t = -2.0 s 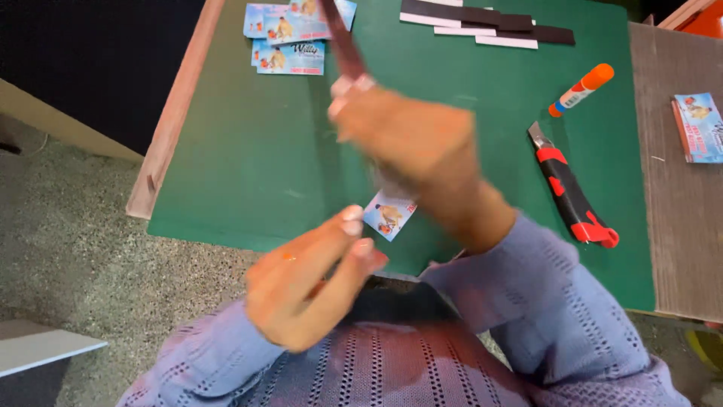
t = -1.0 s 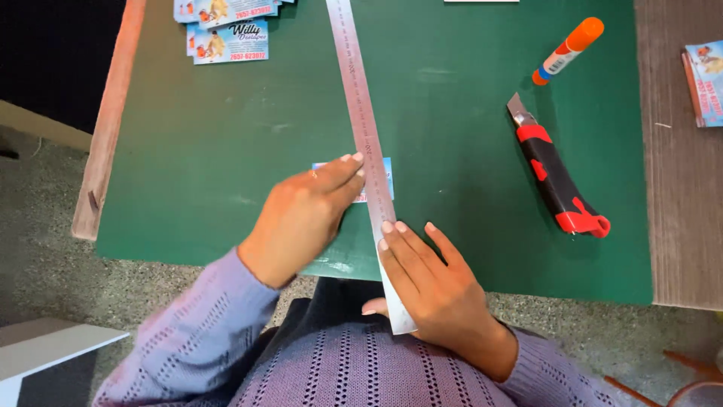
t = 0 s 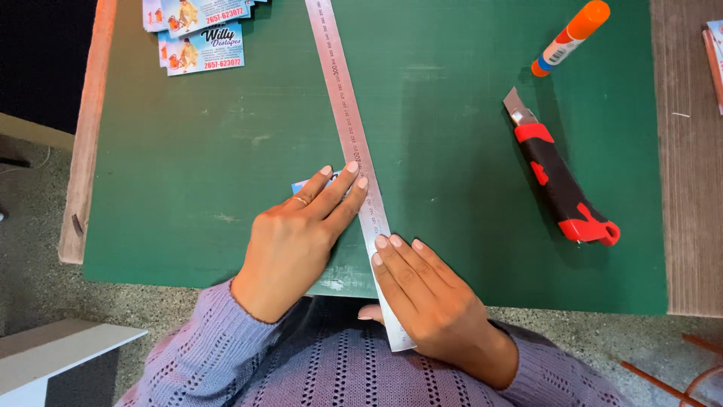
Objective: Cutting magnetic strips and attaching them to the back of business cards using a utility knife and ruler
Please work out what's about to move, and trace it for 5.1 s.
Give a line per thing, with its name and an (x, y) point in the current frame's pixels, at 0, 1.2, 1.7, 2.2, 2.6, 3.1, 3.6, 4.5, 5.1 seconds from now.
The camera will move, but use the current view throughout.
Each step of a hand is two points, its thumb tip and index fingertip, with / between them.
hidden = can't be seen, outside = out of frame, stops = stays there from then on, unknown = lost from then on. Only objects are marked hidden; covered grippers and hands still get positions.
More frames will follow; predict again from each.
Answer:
long steel ruler: (351, 138) (357, 143) (357, 144) (351, 148) (349, 140) (344, 141) (342, 147) (258, 195) (57, 215)
red and black utility knife: (554, 176) (554, 176) (554, 176) (554, 176) (434, 229) (401, 229) (412, 270) (591, 214) (591, 214)
left hand: (329, 214)/(363, 186) (329, 216)/(363, 185) (327, 216)/(364, 185) (343, 224)/(363, 187) (387, 246)/(362, 182) (390, 246)/(367, 178) (390, 250)/(366, 179) (324, 371)/(343, 340) (137, 347)/(91, 340)
right hand: (353, 311)/(376, 261) (390, 304)/(377, 294) (386, 305)/(376, 295) (525, 213)/(590, 157) (419, 258)/(455, 197) (397, 261)/(409, 204) (414, 318)/(416, 263) (388, 248)/(376, 197) (351, 280)/(366, 203)

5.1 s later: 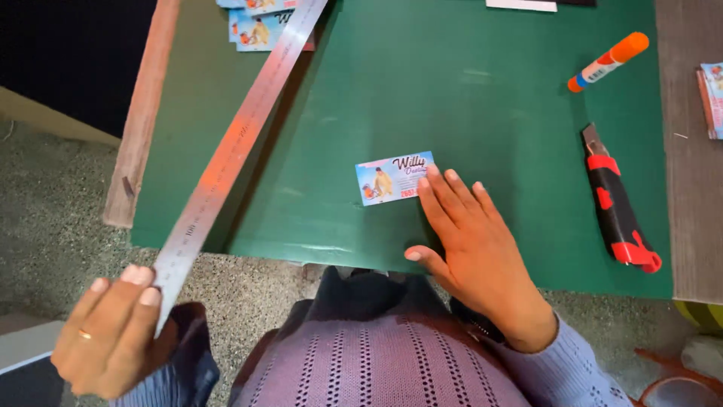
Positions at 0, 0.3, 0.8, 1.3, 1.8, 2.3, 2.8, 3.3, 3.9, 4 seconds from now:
long steel ruler: (241, 136) (94, 125) (113, 97) (190, 70) (172, 72) (155, 108) stops
red and black utility knife: (615, 206) (615, 206) (615, 206) (615, 206) (615, 206) (608, 205) (602, 204) (596, 203) (507, 255) (459, 250)
blue business card with magnet backing: (396, 177) (397, 181) (398, 246) hidden hidden hidden hidden hidden hidden hidden
blue business card with magnet backing: hidden outside outside outside outside outside (377, 42) (365, 185) (375, 202) (376, 200)
left hand: (192, 308)/(153, 295) (77, 317)/(53, 316) (103, 273)/(118, 250) (181, 280)/(173, 249) (174, 288)/(154, 249) (137, 336)/(130, 323) (213, 365)/(204, 355) (373, 265)/(371, 204) (404, 296)/(402, 210) (404, 298)/(404, 208)
right hand: (407, 252)/(421, 184) (482, 246)/(519, 215) (414, 286)/(408, 248) unknown

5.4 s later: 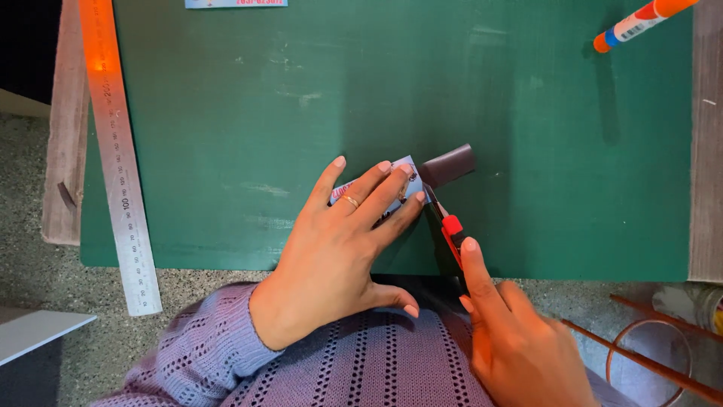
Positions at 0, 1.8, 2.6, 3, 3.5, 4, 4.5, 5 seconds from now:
long steel ruler: (108, 107) (108, 107) (108, 107) (113, 77) (37, 107) (284, 128) (451, 109) (434, 96)
red and black utility knife: (465, 266) (636, 165) stops
blue business card with magnet backing: (378, 194) (391, 193) (392, 189) (397, 187) (415, 145) (429, 156) (429, 156) (412, 123)
dark magnetic strip offcut: (448, 165) (481, 257) hidden hidden hidden hidden hidden hidden
left hand: (422, 316)/(419, 196) (385, 286)/(386, 214) (421, 300)/(358, 192) (198, 292)/(164, 225) (7, 328)/(31, 277) (387, 389)/(373, 356) (432, 275)/(420, 218) (397, 158)/(404, 102)
right hand: (470, 304)/(470, 248) (520, 287)/(509, 282) unknown

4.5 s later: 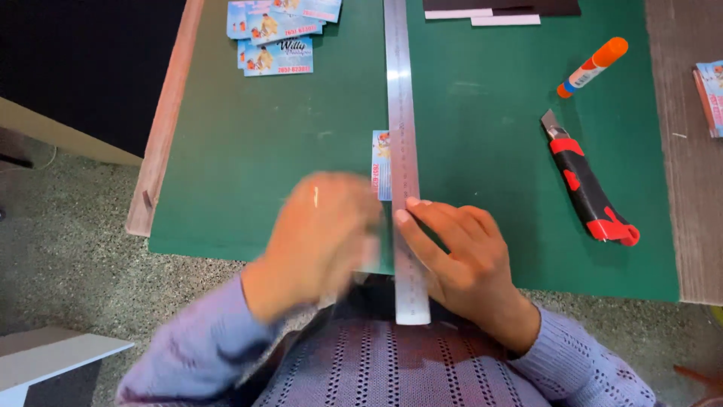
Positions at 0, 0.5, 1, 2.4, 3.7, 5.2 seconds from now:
long steel ruler: (402, 130) (402, 124) (405, 124) (416, 118) (400, 117) (400, 133)
red and black utility knife: (583, 184) (583, 184) (583, 184) (583, 184) (454, 169) (493, 286)
blue business card with magnet backing: (390, 165) (390, 149) stops
left hand: (386, 252)/(384, 213) (383, 178)/(386, 134) (380, 178)/(396, 142) (380, 178)/(397, 141) (403, 202)/(390, 143) (410, 205)/(387, 149)
right hand: (412, 238)/(400, 217) (379, 297)/(403, 229) (393, 305)/(414, 234) (401, 293)/(410, 253) (449, 181)/(467, 134) (494, 324)/(507, 258)

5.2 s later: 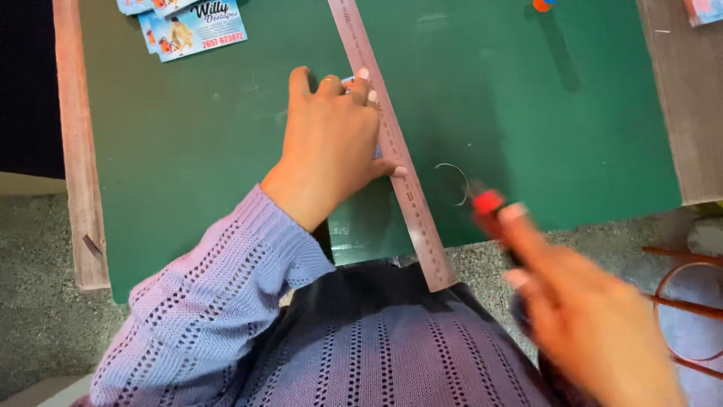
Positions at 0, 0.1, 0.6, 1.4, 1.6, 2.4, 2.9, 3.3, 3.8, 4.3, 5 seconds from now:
red and black utility knife: (514, 243) (604, 214) (612, 130) (612, 130) (612, 130) (612, 130) (623, 115) (637, 113) outside (567, 151) (560, 154)
blue business card with magnet backing: (367, 119) (366, 121) (362, 124) (493, 233) outside outside stops
blue business card with magnet backing: outside outside outside outside outside outside outside outside (489, 136) (480, 131) (480, 130)
left hand: (402, 174)/(363, 117) (399, 176)/(362, 116) (391, 225)/(360, 146) (474, 336)/(483, 327) (474, 296)/(472, 277) outside (433, 1)/outside outside (455, 112)/(459, 88) (517, 221)/(509, 135) (513, 222)/(503, 127)
right hand: (522, 281)/(523, 211) (584, 245)/(606, 175) (477, 239)/(468, 183) (558, 242)/(545, 204) outside (614, 155)/(659, 88) (610, 143)/(644, 97) (631, 139)/(662, 97) (692, 169)/outside (563, 179)/(569, 132) (561, 185)/(562, 138)

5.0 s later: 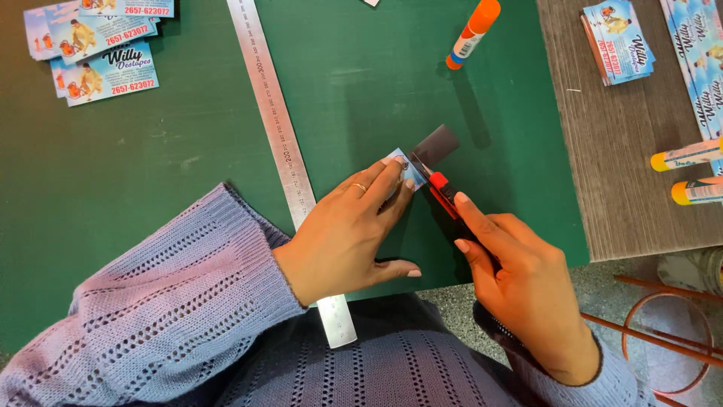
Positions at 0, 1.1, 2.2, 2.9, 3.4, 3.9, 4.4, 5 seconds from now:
red and black utility knife: (461, 213) (457, 217) (503, 236) (439, 137) (509, 124) (674, 220) (513, 201) (510, 204)
blue business card with magnet backing: (386, 185) (386, 184) (384, 185) (378, 188) (378, 188) (377, 194) (377, 194) (367, 169)
dark magnetic strip offcut: (436, 146) (436, 146) (436, 146) (419, 157) (457, 162) (615, 228) (621, 232) (621, 232)
left hand: (420, 276)/(409, 183) (416, 274)/(409, 180) (406, 258)/(407, 175) (260, 192)/(250, 176) (286, 216)/(281, 202) (319, 217)/(377, 194) (341, 201)/(424, 165) (370, 179)/(381, 157)
right hand: (466, 242)/(462, 197) (466, 253)/(456, 202) (499, 267)/(525, 206) (428, 164)/(461, 162) (487, 153)/(510, 151) (635, 223)/(665, 239) (492, 217)/(532, 188) (404, 231)/(439, 178)

